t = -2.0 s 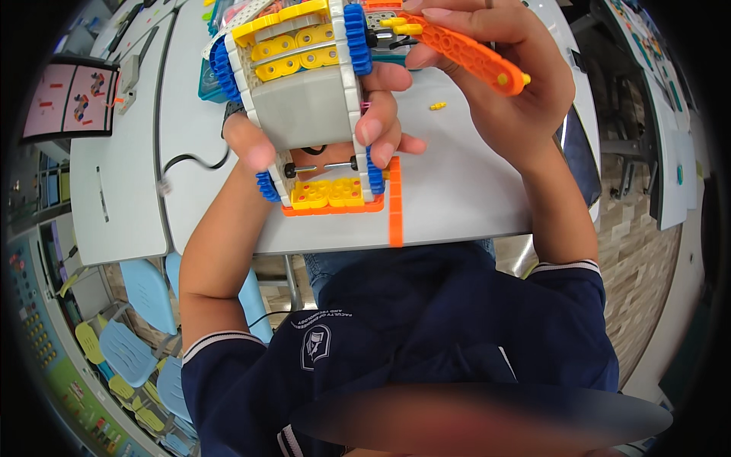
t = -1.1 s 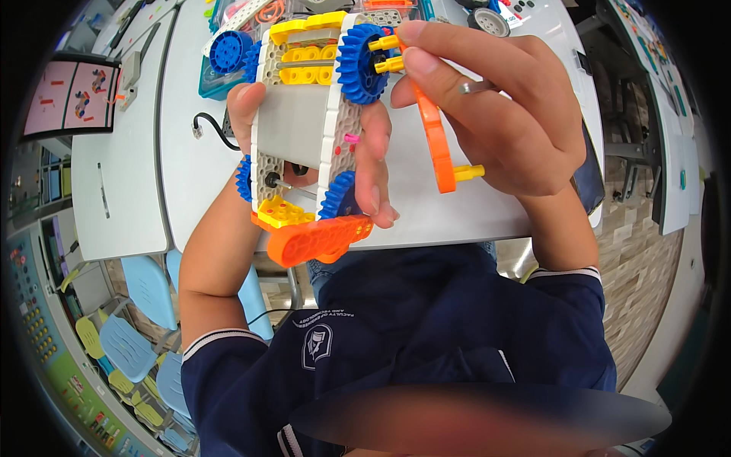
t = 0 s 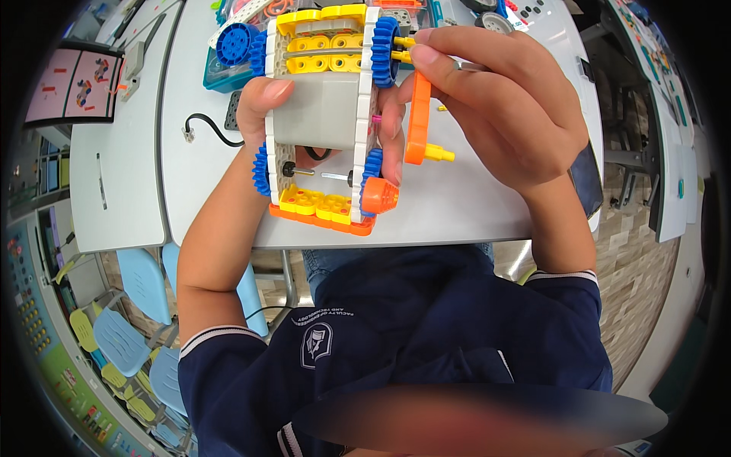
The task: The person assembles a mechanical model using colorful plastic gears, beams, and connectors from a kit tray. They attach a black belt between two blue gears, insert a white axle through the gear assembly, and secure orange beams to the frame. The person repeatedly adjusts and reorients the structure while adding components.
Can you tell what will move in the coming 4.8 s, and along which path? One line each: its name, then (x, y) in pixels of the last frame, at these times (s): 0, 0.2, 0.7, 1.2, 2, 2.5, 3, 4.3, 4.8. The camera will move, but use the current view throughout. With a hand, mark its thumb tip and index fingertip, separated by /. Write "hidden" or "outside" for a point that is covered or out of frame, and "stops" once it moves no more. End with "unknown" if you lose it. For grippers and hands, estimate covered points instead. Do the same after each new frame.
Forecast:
plastic model chassis with blue gears: (322, 112) (322, 112) (328, 117) (329, 123) (349, 110) (322, 98) (115, 81) hidden hidden
orange perforated beam: (420, 105) (421, 112) (427, 117) (421, 131) (511, 43) (484, 1) hidden outside outside
long silver axle rod: (468, 66) (470, 81) (478, 81) (477, 81) (483, 60) (486, 51) (527, 36) (562, 5) hidden
yellow connector pin: (440, 153) (437, 162) (445, 167) (427, 186) (574, 66) hidden hidden (366, 108) (460, 137)
left hand: (249, 83)/(401, 88) (235, 91)/(394, 88) (227, 85)/(392, 94) (265, 79)/(404, 114) (341, 126)/(417, 69) (259, 143)/(303, 14) (159, 175)/(25, 182) unknown
right hand: (426, 77)/(431, 58) (429, 79)/(442, 72) (436, 80)/(457, 79) (438, 96)/(446, 81) (459, 29)/(438, 9) outside unknown

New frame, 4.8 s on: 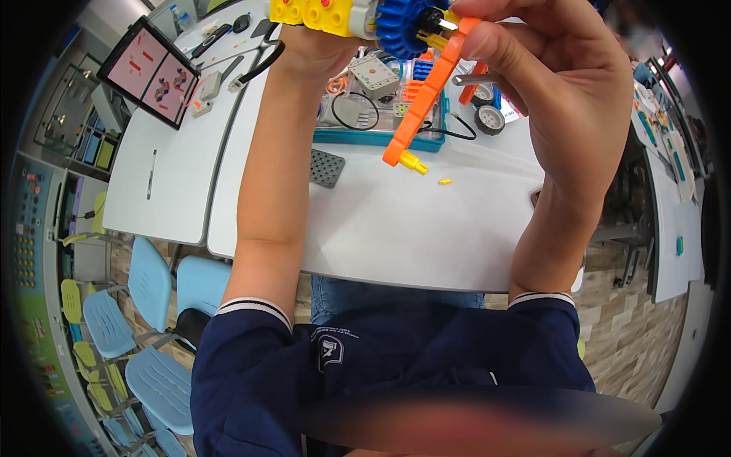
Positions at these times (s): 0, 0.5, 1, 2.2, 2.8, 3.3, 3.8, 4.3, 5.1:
plastic model chassis with blue gears: (356, 17) (355, 20) (347, 20) (350, 14) (366, 2) (342, 13) (319, 46) (318, 42) (324, 37)
orange perforated beam: (429, 91) (420, 95) (423, 90) (416, 88) (453, 66) (457, 68) (429, 65) (420, 54) (434, 68)
long silver axle rod: (474, 79) (470, 84) (466, 80) (455, 87) (485, 74) (516, 77) (475, 140) (471, 140) (490, 151)
yellow connector pin: (413, 162) (405, 158) (413, 161) (407, 150) (456, 130) (462, 143) (430, 152) (421, 135) (441, 144)
left hand: (336, 17)/outside outside outside outside outside (277, 3)/outside (244, 20)/outside (246, 22)/outside (258, 31)/outside
right hand: (448, 25)/(463, 3) (446, 25)/(460, 22) (446, 6)/(451, 12) outside/(458, 14) (450, 2)/outside (447, 9)/outside (417, 54)/outside (411, 57)/outside (419, 50)/(425, 7)

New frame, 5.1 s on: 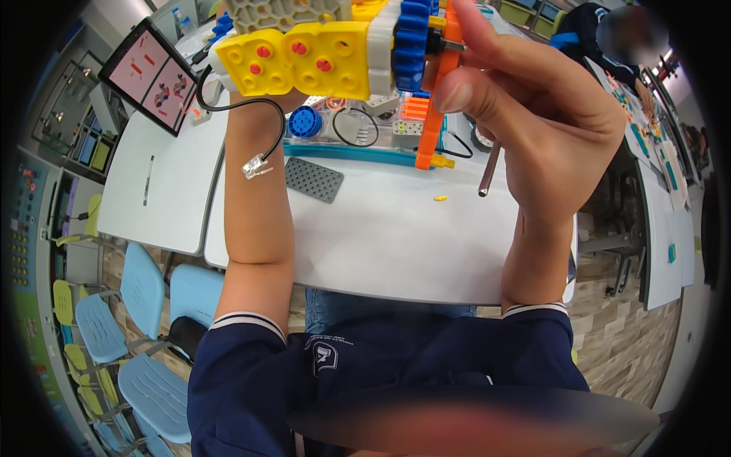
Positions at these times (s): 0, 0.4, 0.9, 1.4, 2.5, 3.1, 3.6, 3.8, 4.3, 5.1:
plastic model chassis with blue gears: (329, 48) (330, 31) (382, 13) (397, 12) outside (356, 3) (362, 9) (373, 12) (383, 14) (378, 122)
orange perforated beam: (440, 89) (441, 83) (495, 88) (471, 53) (324, 16) (336, 29) (325, 45) (337, 55) (346, 46) (397, 125)
long silver axle rod: (489, 169) (492, 153) (561, 155) (493, 106) (513, 102) (436, 131) (431, 179) (426, 176) (422, 172) (432, 241)
yellow connector pin: (443, 162) (447, 149) (504, 161) (471, 96) (365, 55) (375, 66) (354, 96) (355, 114) (363, 96) (402, 167)
left hand: (265, 39)/(255, 3) (288, 34)/outside (365, 53)/outside (376, 31)/outside (245, 8)/outside outside (321, 3)/outside (330, 5)/outside (341, 5)/outside (378, 137)/(397, 111)
right hand: (427, 71)/(434, 28) (428, 55)/outside (477, 25)/outside (470, 22)/outside (453, 29)/(497, 9) (410, 62)/(396, 22) (393, 102)/(369, 62) (388, 95)/(368, 54) (380, 109)/(367, 58) (411, 163)/(414, 154)

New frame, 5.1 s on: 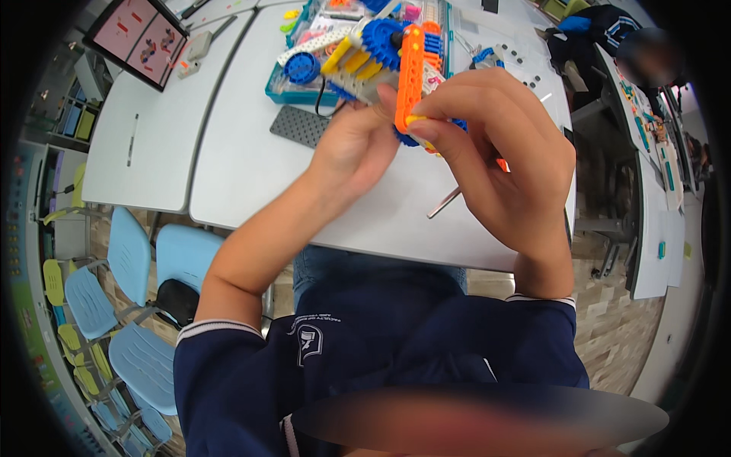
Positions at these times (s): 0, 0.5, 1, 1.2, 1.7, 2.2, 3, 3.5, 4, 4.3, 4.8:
plastic model chassis with blue gears: (386, 74) (397, 143) (410, 141) (410, 141) (410, 141) (410, 141) (410, 141) (410, 141) (411, 152) (412, 150) (419, 150)
orange perforated beam: (409, 78) (412, 131) (400, 145) (400, 145) (403, 149) (402, 148) (397, 162) (398, 160) (398, 160) (398, 161) (409, 167)
long silver axle rod: (445, 202) (452, 216) (438, 224) (433, 226) (427, 221) (421, 225) (512, 133) (487, 176) (449, 233) (446, 225) (451, 222)
yellow connector pin: (416, 120) (422, 167) (417, 178) (416, 180) hidden hidden (496, 111) (487, 124) stops
left hand: (384, 89)/(405, 66) (414, 155)/(423, 148) (394, 176)/(408, 164) (408, 167)/(423, 157) (413, 173)/(430, 165) (412, 170)/(428, 168) (404, 180)/(419, 171) (406, 182)/(420, 169) (408, 181)/(421, 165) (405, 186)/(416, 171) (416, 193)/(424, 176)
right hand: (426, 117)/(433, 106) (434, 159)/(436, 154) (430, 176)/(429, 172) (427, 184)/(421, 172) (430, 183)/(430, 177) (429, 180)/(428, 178) (506, 107)/(507, 99) (499, 137)/(501, 128) (445, 200)/(435, 178) (449, 189)/(433, 173) (454, 182)/(443, 167)

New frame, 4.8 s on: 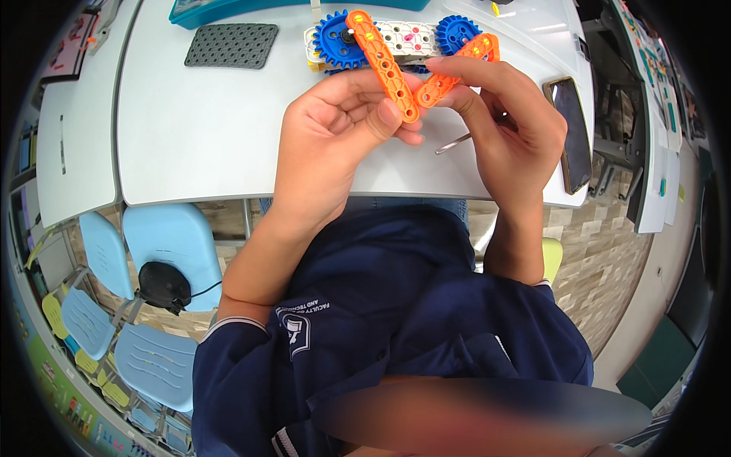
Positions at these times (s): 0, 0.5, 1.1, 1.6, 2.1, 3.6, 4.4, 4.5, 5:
plastic model chassis with blue gears: (397, 41) (396, 40) (396, 45) (398, 44) (400, 44) (400, 45) (405, 53) stops
long silver axle rod: (456, 143) (461, 146) (457, 150) (461, 152) hidden (509, 126) (453, 112) (452, 113) (441, 114)
left hand: (400, 103)/(409, 78) (401, 88)/(408, 70) (409, 100)/(417, 76) (412, 97)/(416, 70) (408, 99)/(416, 68) (406, 102)/(418, 76) (422, 114)/(427, 81) (422, 114)/(425, 81) (407, 107)/(420, 82)
right hand: (454, 85)/(439, 63) (456, 93)/(440, 70) (453, 93)/(437, 69) (456, 96)/(437, 69) (542, 92)/(509, 67) (491, 110)/(506, 98) (437, 125)/(452, 90) (440, 131)/(461, 93) (518, 71)/(526, 52)

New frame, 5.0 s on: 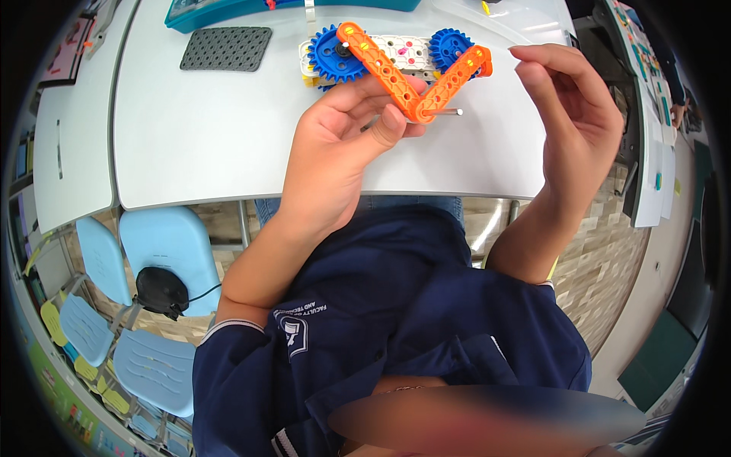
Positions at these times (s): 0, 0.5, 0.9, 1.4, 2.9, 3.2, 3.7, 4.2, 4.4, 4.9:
plastic model chassis with blue gears: (394, 54) (395, 59) (390, 72) (377, 44) (396, 50) (402, 61) (402, 66) stops
orange perforated beam: (382, 70) (372, 66) (416, 130) (416, 97) (460, 2) (453, 15) (455, 26) stops
long silver axle rod: (434, 112) (407, 127) (450, 168) (435, 142) (428, 59) (443, 76) (446, 84) stops
left hand: (400, 106)/(412, 81) (392, 95)/(414, 89) (427, 164)/(432, 132) (415, 127)/(418, 94) (358, 72)/(341, 29) (371, 100)/(350, 52) (376, 106)/(349, 61) (377, 111)/(345, 61) (372, 111)/(336, 63) (420, 150)/(385, 31)
right hand: (509, 68)/(516, 48) (442, 86)/(455, 43) (463, 74)/(478, 39) (456, 51)/(458, 16) (454, 77)/(432, 63) (455, 78)/(447, 56) (448, 81)/(447, 58) (478, 65)/(490, 32) (480, 60)/(491, 29) (484, 60)/(486, 30)

